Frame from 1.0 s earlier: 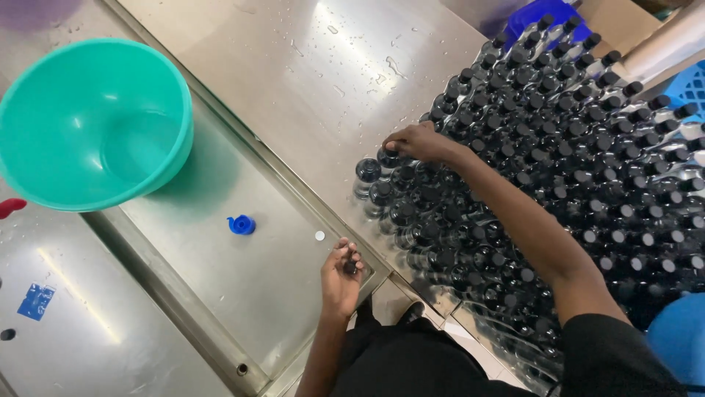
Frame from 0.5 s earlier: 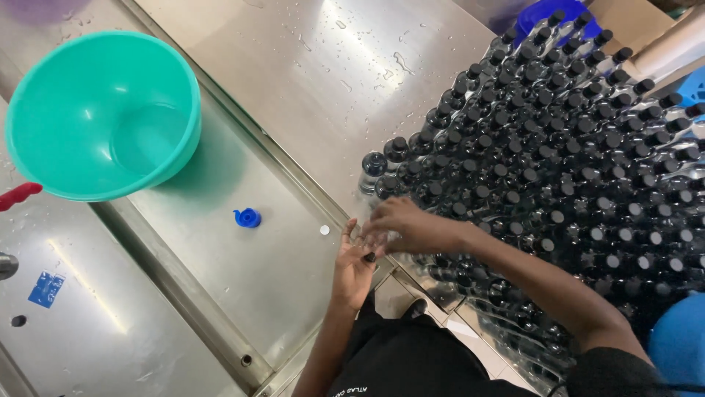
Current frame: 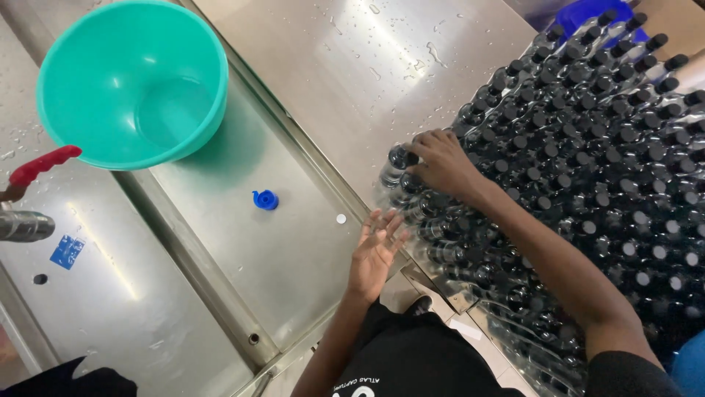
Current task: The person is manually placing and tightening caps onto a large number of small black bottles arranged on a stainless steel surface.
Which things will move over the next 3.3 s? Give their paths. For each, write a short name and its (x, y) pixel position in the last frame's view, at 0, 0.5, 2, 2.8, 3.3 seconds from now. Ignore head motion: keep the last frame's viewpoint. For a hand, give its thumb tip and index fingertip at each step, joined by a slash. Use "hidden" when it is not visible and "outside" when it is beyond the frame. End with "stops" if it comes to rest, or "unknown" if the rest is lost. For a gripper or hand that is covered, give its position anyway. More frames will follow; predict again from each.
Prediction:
blue basin of black caps: (694, 377) hidden outside outside outside
black bottle cap: (411, 159) (407, 143) (410, 160) stops
left hand: (385, 231)/(379, 211) (333, 252)/(325, 244) (529, 275)/(513, 224) outside outside/(507, 375)
right hand: (406, 172)/(407, 149) (402, 145)/(402, 143) outside outside outside

